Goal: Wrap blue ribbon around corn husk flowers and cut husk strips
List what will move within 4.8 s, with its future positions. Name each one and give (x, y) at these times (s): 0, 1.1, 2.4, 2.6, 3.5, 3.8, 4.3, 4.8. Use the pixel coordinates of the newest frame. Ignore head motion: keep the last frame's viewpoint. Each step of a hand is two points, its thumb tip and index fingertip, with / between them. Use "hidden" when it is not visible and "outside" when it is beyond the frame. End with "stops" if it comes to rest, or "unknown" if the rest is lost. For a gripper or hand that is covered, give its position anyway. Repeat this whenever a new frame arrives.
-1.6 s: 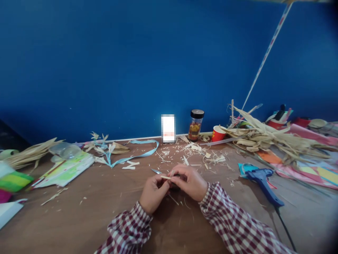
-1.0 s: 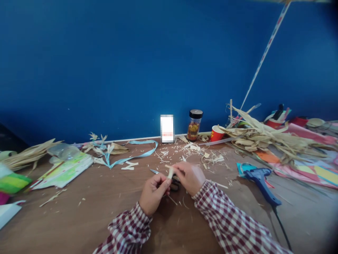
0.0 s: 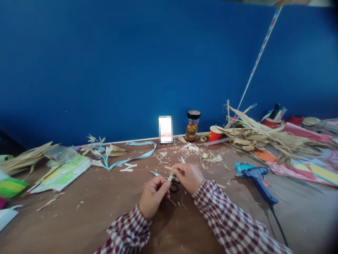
thin wooden stick: (170, 169) (180, 154) (162, 180) (163, 178) (183, 159) (163, 174) (164, 175) (174, 164)
short corn husk strip: (170, 179) (170, 177) (165, 176) (166, 182) (170, 179) (162, 173) (167, 173) (173, 179)
left hand: (172, 184)/(169, 191) (171, 183)/(173, 184) (167, 179)/(167, 182) (170, 181)/(169, 186) (170, 182)/(171, 186) (164, 176)/(165, 179) (167, 179)/(169, 184) (170, 183)/(173, 189)
right hand: (177, 167)/(174, 170) (186, 157)/(183, 158) (168, 179)/(165, 175) (169, 177)/(169, 184) (185, 160)/(182, 162) (170, 175)/(167, 168) (170, 175)/(168, 177) (180, 165)/(177, 166)

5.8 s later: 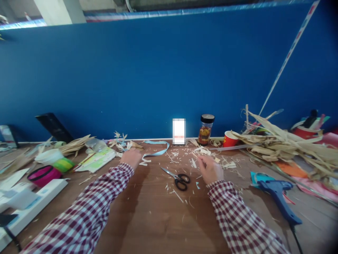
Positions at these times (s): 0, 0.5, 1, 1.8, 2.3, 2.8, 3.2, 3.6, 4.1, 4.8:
thin wooden stick: (196, 156) (201, 153) (203, 153) (182, 159) (176, 167) (177, 167) (174, 171) stops
short corn husk strip: hidden hidden hidden (178, 164) (179, 171) (175, 166) (177, 168) (178, 171) (175, 175) (173, 174)
left hand: (141, 157)/(140, 159) (169, 157)/(168, 159) (194, 160)/(196, 160) (174, 168)/(173, 163) (181, 174)/(179, 174) (175, 170)/(174, 172) (177, 172)/(177, 175) (179, 174)/(179, 176) (180, 175)/(179, 180) (176, 172)/(177, 174)
right hand: (200, 159)/(197, 157) (204, 157)/(201, 152) (205, 156)/(202, 152) (189, 165)/(187, 155) (184, 170)/(180, 163) (184, 169)/(182, 170) (181, 173)/(178, 165) (180, 172)/(178, 177) (180, 173)/(175, 173) (179, 175)/(176, 168)

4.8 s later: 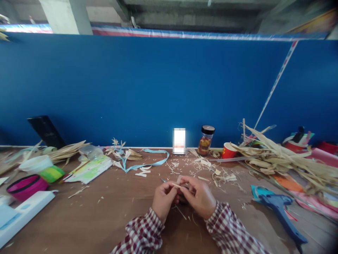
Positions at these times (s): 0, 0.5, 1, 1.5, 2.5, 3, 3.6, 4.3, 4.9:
thin wooden stick: (177, 186) (182, 177) (179, 184) (183, 176) (180, 182) (190, 175) (178, 185) stops
short corn husk strip: (176, 188) (183, 184) (182, 187) (183, 187) (182, 187) (188, 190) (181, 187) stops
left hand: (180, 185)/(180, 187) (184, 189)/(183, 193) (184, 190)/(184, 195) (183, 189)/(182, 192) (183, 188)/(181, 192) (186, 192)/(182, 198) (183, 188)/(181, 194) (183, 188)/(182, 192) (183, 190)/(182, 195)
right hand: (183, 188)/(179, 180) (190, 179)/(185, 177) (182, 187)/(177, 187) (191, 179)/(186, 176) (185, 184)/(182, 184) (194, 176)/(191, 177) (183, 186)/(180, 189) (183, 185)/(181, 189) (184, 184)/(181, 186)

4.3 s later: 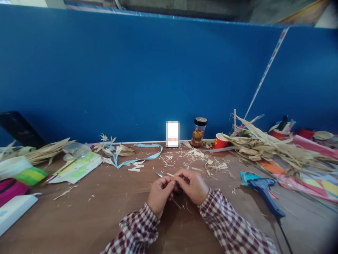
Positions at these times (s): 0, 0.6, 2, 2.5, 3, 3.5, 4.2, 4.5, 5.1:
thin wooden stick: (172, 176) (172, 175) (210, 182) stops
short corn husk strip: (175, 179) (175, 179) (164, 167) (163, 168) (162, 165) (166, 175) (170, 170) (177, 177) (196, 165)
left hand: (176, 179)/(176, 183) (176, 181)/(175, 186) (164, 172)/(163, 173) (164, 172)/(164, 174) (164, 172)/(164, 173) (170, 176)/(172, 176) (169, 174)/(170, 177) (175, 179)/(176, 183) (168, 178)/(171, 170)

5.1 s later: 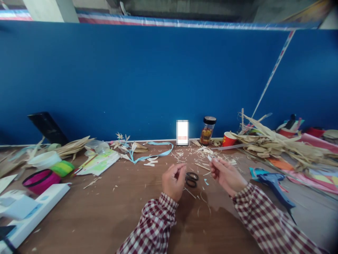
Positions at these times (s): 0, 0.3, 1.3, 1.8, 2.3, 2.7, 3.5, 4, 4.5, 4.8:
thin wooden stick: (223, 174) (223, 174) (223, 174) (223, 174) (223, 174) (223, 174) (223, 174) (206, 167) (203, 154) (202, 150)
short corn husk strip: (210, 159) (193, 171) (170, 159) (169, 160) (167, 160) (171, 162) (186, 166) (182, 161) stops
left hand: (185, 170)/(187, 163) (191, 172)/(195, 167) (172, 161)/(171, 159) (169, 159)/(167, 158) (168, 159)/(165, 158) (173, 162)/(170, 160) (187, 169)/(185, 170) (183, 166)/(181, 166) stops
right hand: (212, 160)/(212, 164) (195, 171)/(195, 179) (205, 178)/(203, 181) (189, 167)/(187, 172) (234, 144)/(234, 145) (192, 179)/(192, 177) (187, 162)/(187, 164) (211, 168)/(212, 170) (207, 157)/(205, 157) (204, 155)/(200, 152)

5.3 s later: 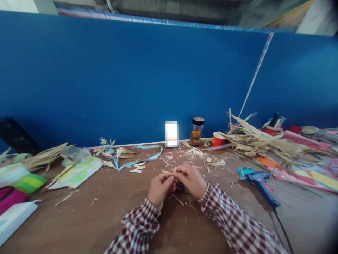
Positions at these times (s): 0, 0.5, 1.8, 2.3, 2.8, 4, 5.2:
thin wooden stick: (168, 172) (169, 174) (173, 174) (187, 159) (176, 171) (172, 176) (173, 175)
right hand: (176, 172)/(173, 174) (176, 174)/(174, 179) (178, 175)/(176, 180) (190, 162)/(188, 159) (181, 173)/(177, 169) (177, 177)/(175, 179) (177, 176)/(176, 177)

